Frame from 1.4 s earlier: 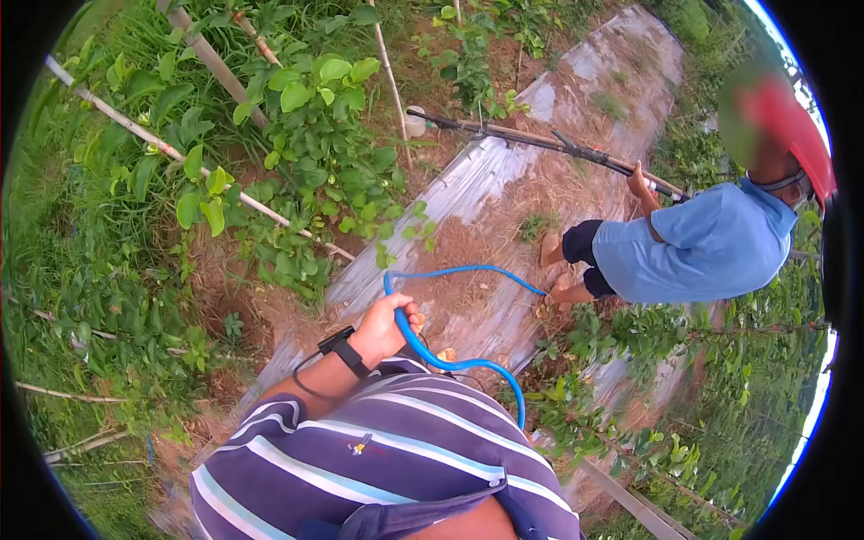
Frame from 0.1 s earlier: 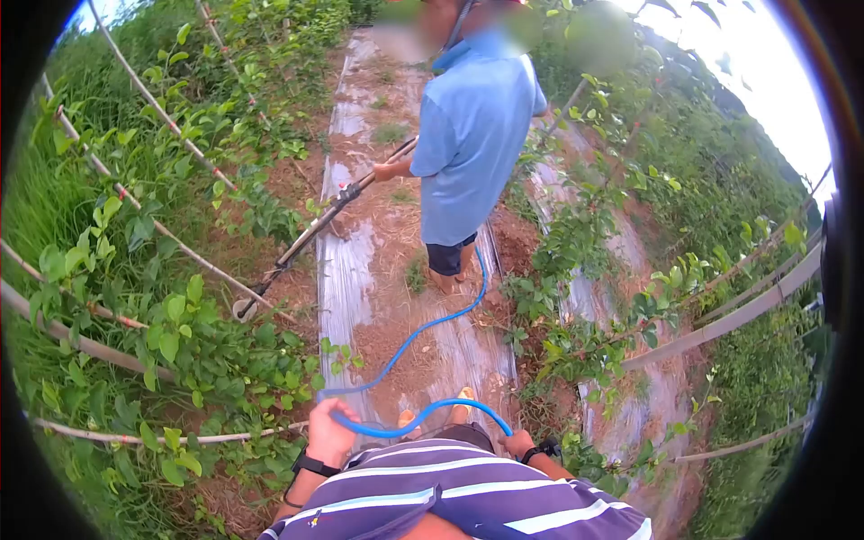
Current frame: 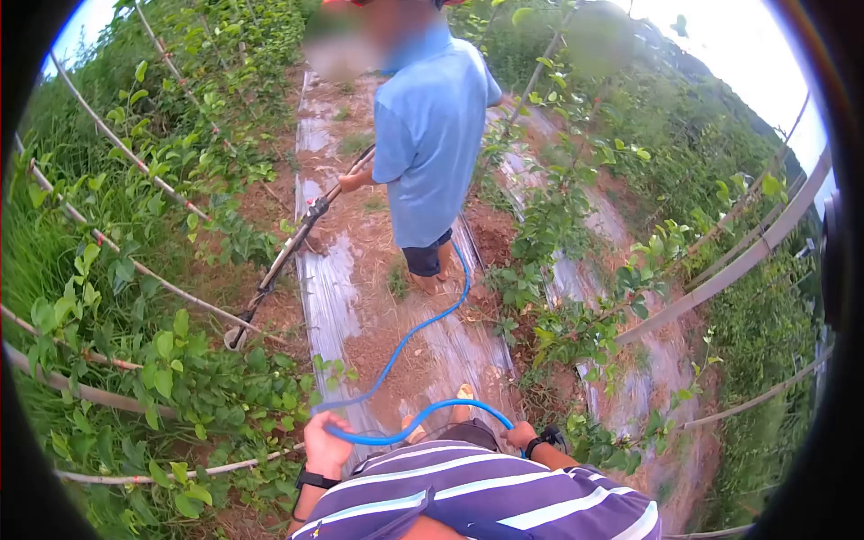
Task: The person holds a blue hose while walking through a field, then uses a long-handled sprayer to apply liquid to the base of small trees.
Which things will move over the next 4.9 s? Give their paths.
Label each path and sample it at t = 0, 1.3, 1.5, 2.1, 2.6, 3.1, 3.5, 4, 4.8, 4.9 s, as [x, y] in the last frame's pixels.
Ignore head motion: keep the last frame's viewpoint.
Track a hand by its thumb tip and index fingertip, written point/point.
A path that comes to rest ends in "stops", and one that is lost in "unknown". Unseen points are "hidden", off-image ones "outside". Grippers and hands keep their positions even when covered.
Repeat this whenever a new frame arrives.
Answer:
left hand: [326, 412]/[329, 419] [338, 408]/[341, 415] [340, 412]/[342, 418] [340, 413]/[341, 420] [344, 412]/[345, 418] [341, 414]/[343, 421] [336, 416]/[338, 422] stops
right hand: [502, 436]/[508, 438] [498, 460]/[503, 464] [497, 459]/[503, 465] [501, 450]/[507, 452] stops

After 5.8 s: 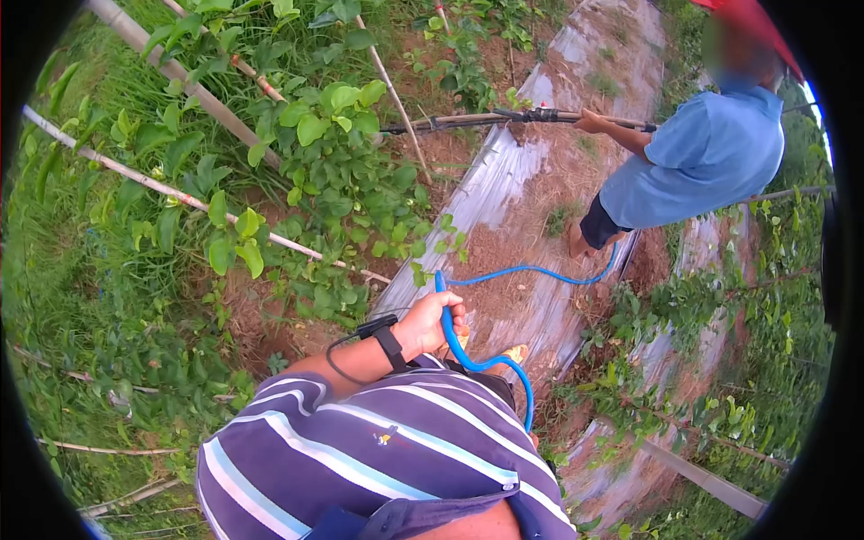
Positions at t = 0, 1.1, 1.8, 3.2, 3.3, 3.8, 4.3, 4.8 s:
blue hose: [473, 367] [474, 366] [471, 363] [483, 369] [486, 369] [485, 367] [484, 367] [516, 364]
left hand: [458, 296]/[456, 304] [467, 296]/[464, 305] [457, 294]/[455, 299] [476, 300]/[473, 309] [479, 301]/[476, 309] [486, 300]/[482, 307] [475, 298]/[471, 306] [511, 288]/[507, 295]
right hand: [515, 429]/[514, 433] [518, 430]/[518, 436] [517, 427]/[518, 433] [512, 433]/[511, 439] [512, 434]/[510, 440] [510, 435]/[506, 443] [515, 434]/[514, 440] [540, 439]/[537, 445]

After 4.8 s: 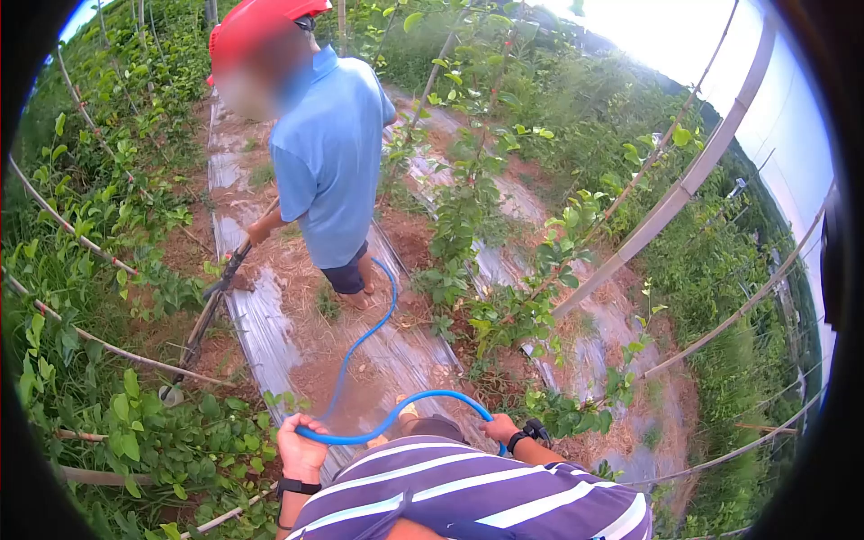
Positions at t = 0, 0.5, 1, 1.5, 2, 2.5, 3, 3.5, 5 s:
blue hose: [378, 432] [379, 385] [385, 342] [397, 378] [389, 384] [393, 377] [387, 389] [378, 415] [377, 423]
left hand: [297, 414]/[299, 420] [300, 373]/[301, 378] [305, 344]/[308, 349] [328, 343]/[332, 348] [321, 343]/[325, 347] [319, 348]/[322, 352] [308, 366]/[312, 370] [295, 402]/[298, 407] [290, 408]/[293, 411]
right hand: [479, 426]/[486, 429] [467, 375]/[472, 381] [470, 326]/[472, 329] [485, 396]/[491, 398] [485, 395]/[493, 397] [492, 379]/[500, 381] [486, 381]/[494, 383] [487, 404]/[494, 404] [479, 408]/[487, 408]

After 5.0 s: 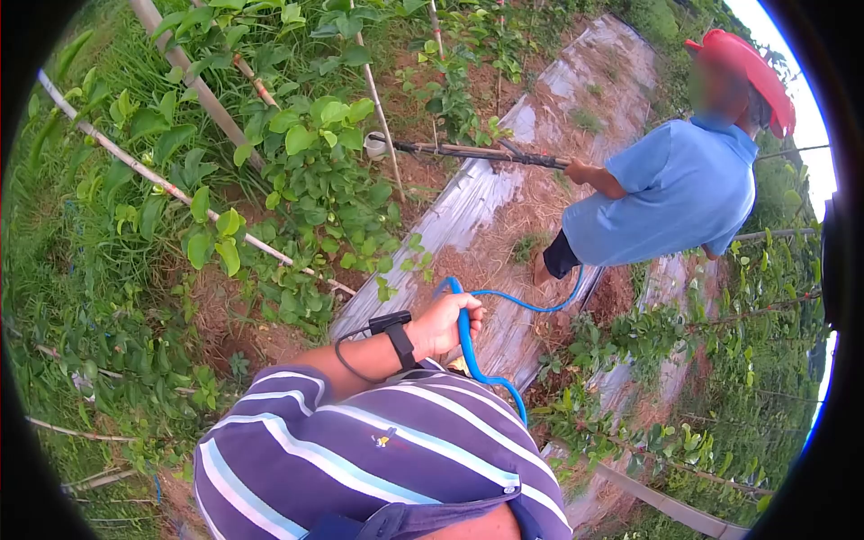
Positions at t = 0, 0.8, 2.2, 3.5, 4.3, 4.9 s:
blue hose: [477, 374] [479, 370] [435, 368] [443, 375] stops
left hand: [475, 302]/[474, 306] [488, 303]/[487, 309] [416, 299]/[413, 309] [435, 306]/[433, 313] [427, 309]/[426, 317] [428, 312]/[428, 320]
right hand: [509, 446]/[510, 453] [508, 435]/[508, 442] [487, 436]/[488, 442] [474, 444]/[474, 452] [484, 441]/[485, 446] [479, 444]/[483, 449]

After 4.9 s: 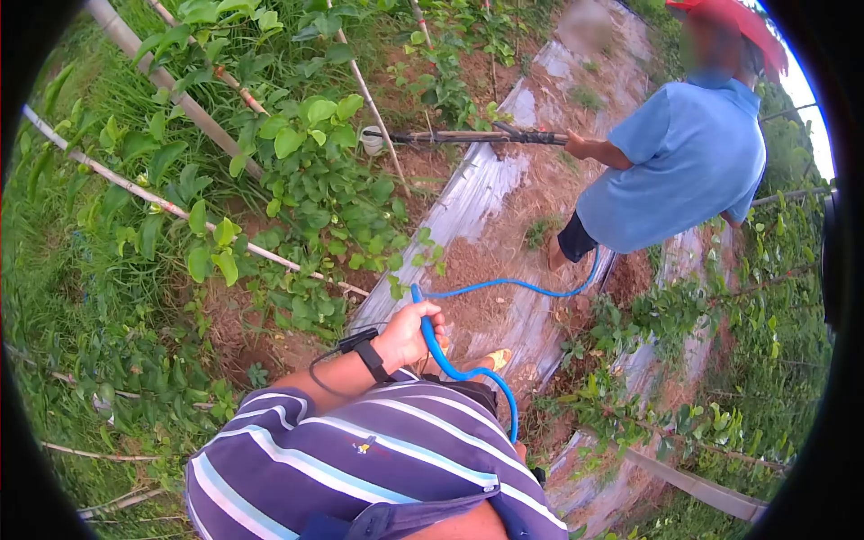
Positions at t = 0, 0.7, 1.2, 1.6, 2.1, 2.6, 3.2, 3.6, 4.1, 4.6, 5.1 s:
blue hose: [459, 377] [456, 375] [458, 374] [460, 375] [456, 374] [456, 372] [467, 370] [487, 370] [552, 310] [605, 279] [480, 340]
left hand: [436, 306]/[436, 315] [438, 307]/[436, 316] [441, 306]/[441, 313] [445, 306]/[444, 314] [439, 303]/[438, 312] [435, 301]/[434, 309] [444, 290]/[444, 298] [463, 286]/[462, 291] [490, 245]/[491, 251] [529, 203]/[532, 207] [442, 255]/[442, 262]
right hand: [503, 439]/[507, 445] [504, 438]/[504, 443] [505, 438]/[506, 444] [503, 440]/[505, 446] [502, 438]/[504, 442] [510, 437]/[510, 442] [518, 442]/[519, 447] [530, 447]/[531, 454] [627, 362]/[627, 367] [701, 279]/[699, 285] [555, 386]/[556, 392]

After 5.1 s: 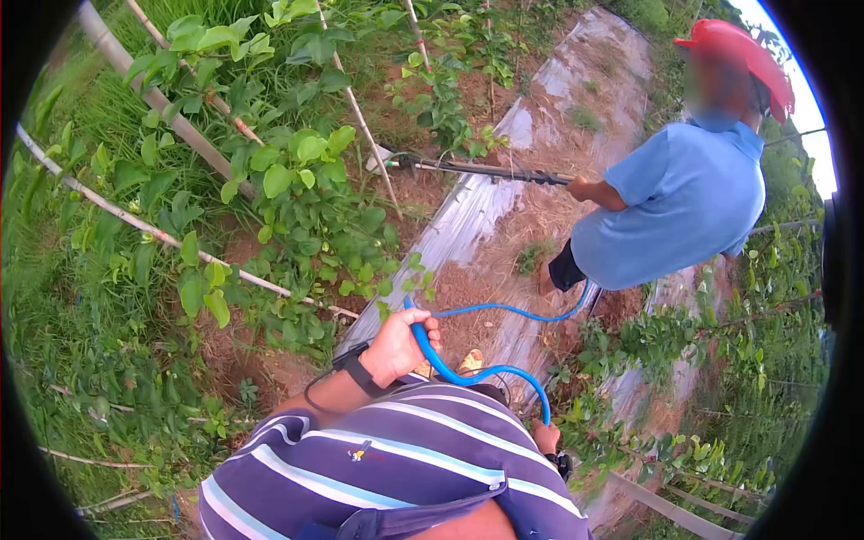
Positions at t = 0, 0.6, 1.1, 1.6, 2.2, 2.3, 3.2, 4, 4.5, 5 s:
blue hose: [463, 381] [451, 380] [488, 364] [491, 364] [485, 370] [489, 370] [490, 369] [500, 369] [497, 363] [485, 374]
left hand: [427, 310]/[427, 317] [393, 309]/[395, 314] [457, 296]/[457, 301] [462, 300]/[462, 308] [447, 305]/[447, 313] [447, 303]/[447, 311] [458, 305]/[459, 310] [488, 296]/[488, 302] [490, 289]/[488, 294] [468, 302]/[468, 307]
right hand: [536, 419]/[537, 425] [538, 427]/[537, 431] [549, 414]/[550, 418] [545, 416]/[546, 420] [537, 427]/[538, 432] [539, 430]/[540, 433] [543, 427]/[544, 429] [549, 419]/[551, 423] [549, 408]/[550, 410] [537, 421]/[539, 426]

